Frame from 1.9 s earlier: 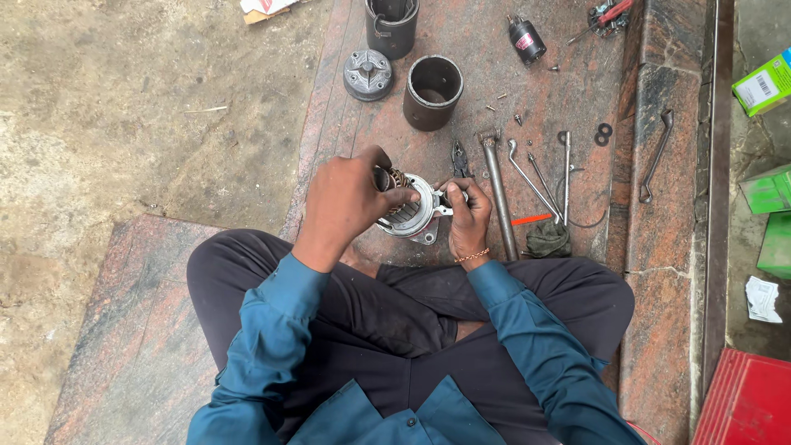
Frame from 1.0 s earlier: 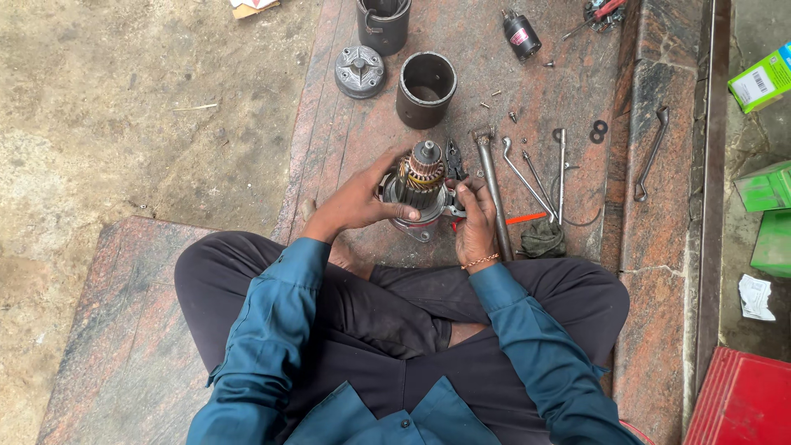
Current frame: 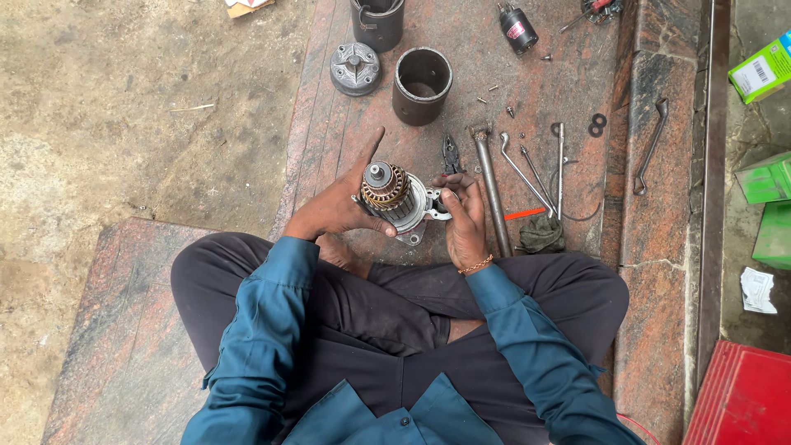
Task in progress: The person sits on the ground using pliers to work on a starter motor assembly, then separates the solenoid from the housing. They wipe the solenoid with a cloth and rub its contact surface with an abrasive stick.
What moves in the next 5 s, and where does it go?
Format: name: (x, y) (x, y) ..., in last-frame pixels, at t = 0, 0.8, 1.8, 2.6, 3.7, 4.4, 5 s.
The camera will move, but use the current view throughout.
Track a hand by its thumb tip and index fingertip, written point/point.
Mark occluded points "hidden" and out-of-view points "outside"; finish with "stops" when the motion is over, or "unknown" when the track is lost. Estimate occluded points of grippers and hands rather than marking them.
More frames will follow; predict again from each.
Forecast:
starter motor assembly with copper armature: (394, 199) (397, 196) (386, 187) (343, 189) (395, 181) (394, 182) (408, 174)
hollow black cylindrical casing: (421, 87) (421, 87) (398, 82) (381, 142) (389, 225) hidden hidden
left hand: (392, 241)/(379, 129) (396, 234)/(370, 122) (401, 188)/(384, 154) (323, 161)/(332, 144) (414, 187)/(400, 146) (404, 217)/(386, 153) (414, 203)/(390, 164)
right hand: (443, 193)/(448, 179) (444, 191)/(447, 173) (401, 110)/(411, 62) (407, 121)/(407, 146) (504, 155)/(511, 113) (445, 224)/(447, 173) (429, 217)/(438, 173)

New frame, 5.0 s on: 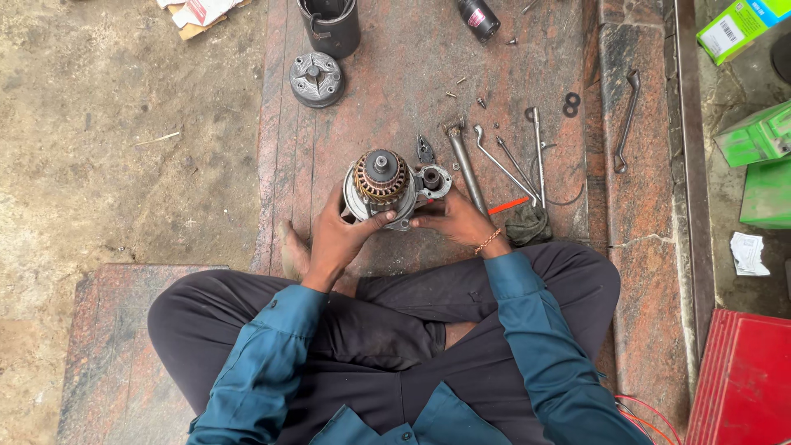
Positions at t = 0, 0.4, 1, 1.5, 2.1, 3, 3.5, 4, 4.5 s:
left hand: (392, 217)/(363, 179) (390, 216)/(361, 182) (403, 214)/(355, 145) (402, 212)/(356, 150) (403, 221)/(361, 151) (401, 244)/(354, 147) (403, 242)/(356, 146) (403, 239)/(353, 145) (400, 234)/(340, 148)
right hand: (411, 225)/(415, 178) (410, 227)/(407, 188) (418, 243)/(425, 206) (382, 235)/(393, 196) (433, 216)/(432, 199) (441, 166)/(425, 177) (441, 168)/(425, 180) (481, 167)/(440, 166) (486, 194)/(493, 185)

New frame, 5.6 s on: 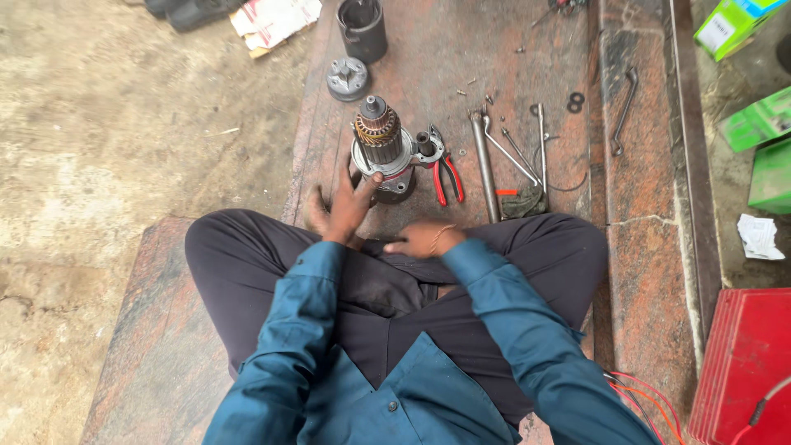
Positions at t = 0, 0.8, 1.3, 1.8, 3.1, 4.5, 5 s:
starter motor assembly with copper armature: (382, 141) (385, 139) (385, 139) (387, 140) (374, 131) (357, 86) (357, 86)
black solenoid with pink label: hidden hidden hidden outside (411, 22) (401, 183) (380, 163)
left hand: (382, 173)/(350, 146) (444, 249)/(418, 266) (368, 205)/(354, 192) (382, 188)/(349, 138) (384, 156)/(366, 118) (427, 238)/(417, 228) (427, 224)/(416, 205)
right hand: (387, 247)/(404, 244) (415, 278)/(428, 271) (417, 228)/(416, 222) (459, 169)/(456, 172) (415, 39)/(451, 44) (469, 170)/(474, 161) (508, 176)/(502, 171)

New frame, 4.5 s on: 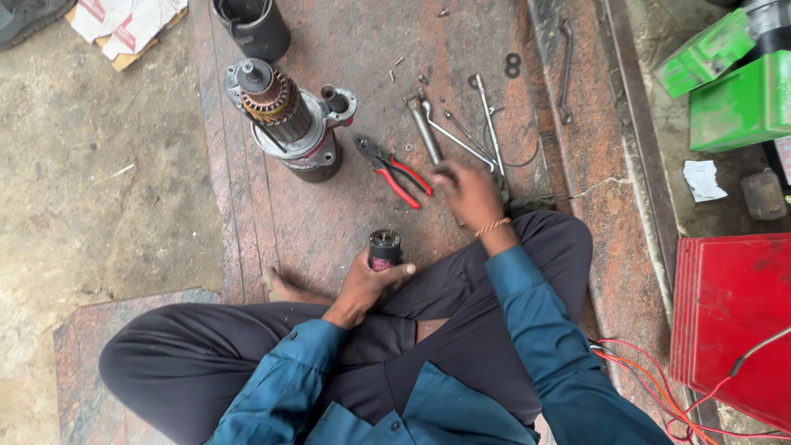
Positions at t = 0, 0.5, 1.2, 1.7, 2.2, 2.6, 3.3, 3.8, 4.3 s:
black solenoid with pink label: (384, 251) (358, 244) (361, 256) (363, 250) (347, 256) (333, 287) (332, 256) (321, 262) hidden
dark green cloth rag: (525, 206) (484, 200) (426, 209) (447, 204) (569, 233) (386, 253) (439, 247) (365, 232) (383, 269)
left hand: (412, 271)/(396, 256) (411, 260)/(391, 237) (411, 262)/(398, 241) (415, 264)/(397, 235) (412, 261)/(393, 233) (394, 293)/(384, 260) (389, 256)/(369, 231) (374, 247)/(374, 223) (373, 298)/(364, 286)
right hand: (436, 182)/(439, 170) (480, 182)/(473, 178) (385, 254)/(366, 230) (455, 180)/(446, 175) (558, 224)/(564, 198) (388, 283)/(365, 252) (452, 195)/(437, 208) (376, 249)/(372, 208) (396, 290)/(390, 252)

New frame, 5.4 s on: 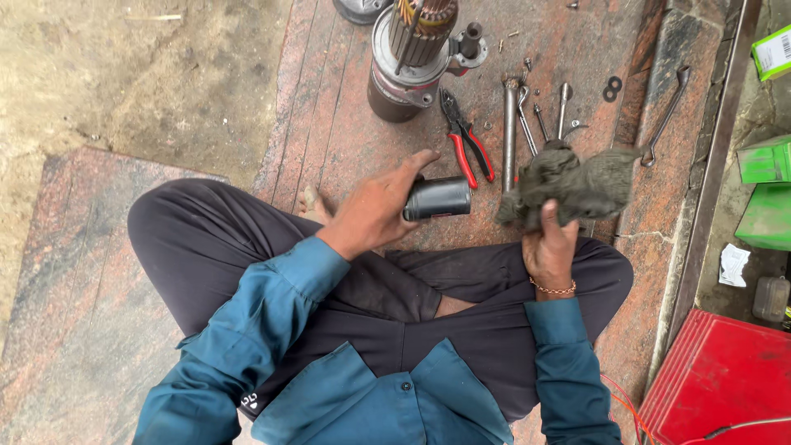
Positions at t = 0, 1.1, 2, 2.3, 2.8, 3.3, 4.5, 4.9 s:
black solenoid with pink label: (438, 198) (414, 189) (410, 176) (416, 190) (399, 176) (397, 181) (415, 202) (414, 203)
dark green cloth rag: (569, 185) (435, 224) (462, 196) (455, 212) (506, 205) (453, 214) stops
left hand: (427, 224)/(432, 152) (433, 197)/(422, 186) (418, 169)/(421, 175) (425, 180)/(418, 181) (402, 160)/(402, 170) (398, 159)/(407, 182) (403, 159)/(432, 190) (404, 161)/(425, 189)
right hand: (548, 204)/(553, 183) (447, 240)/(455, 208) (453, 223)/(502, 177) (452, 217)/(460, 198) (498, 205)/(502, 195) (542, 195)/(542, 187) (530, 187)/(532, 171) (525, 190)/(527, 174)

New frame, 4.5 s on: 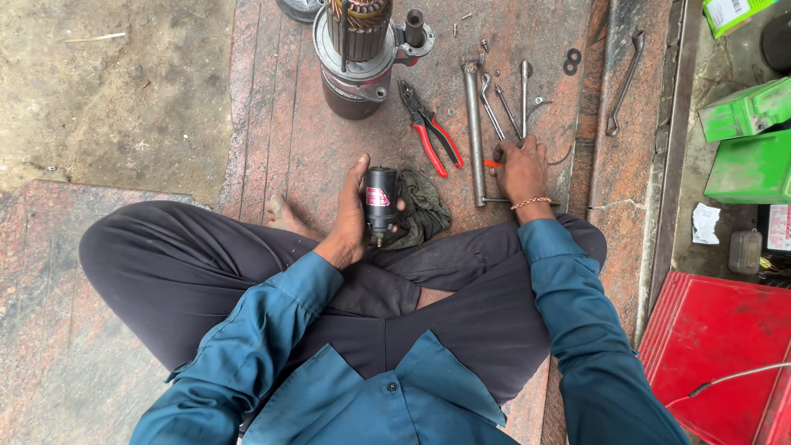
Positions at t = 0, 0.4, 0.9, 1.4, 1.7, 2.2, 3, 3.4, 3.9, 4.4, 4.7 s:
orange abrasive stick: (492, 163) (490, 169) (497, 156) (490, 155) (492, 154) (495, 153) (504, 148) (487, 137) (492, 135) (463, 159) (423, 176)
thin T-handle socket wrench: (524, 105) (524, 105) (524, 105) (524, 105) (524, 105) (524, 105) (516, 103) (515, 100) (525, 98) (526, 124) (526, 124)
right hand: (500, 169)/(499, 152) (494, 172)/(495, 155) (495, 169)/(502, 147) (501, 156)/(503, 142) (490, 151)/(489, 142) (506, 157)/(504, 142) (512, 150)/(519, 142) (495, 151)/(495, 140) (503, 147)/(508, 134) (468, 161)/(468, 154) (430, 177)/(427, 171)

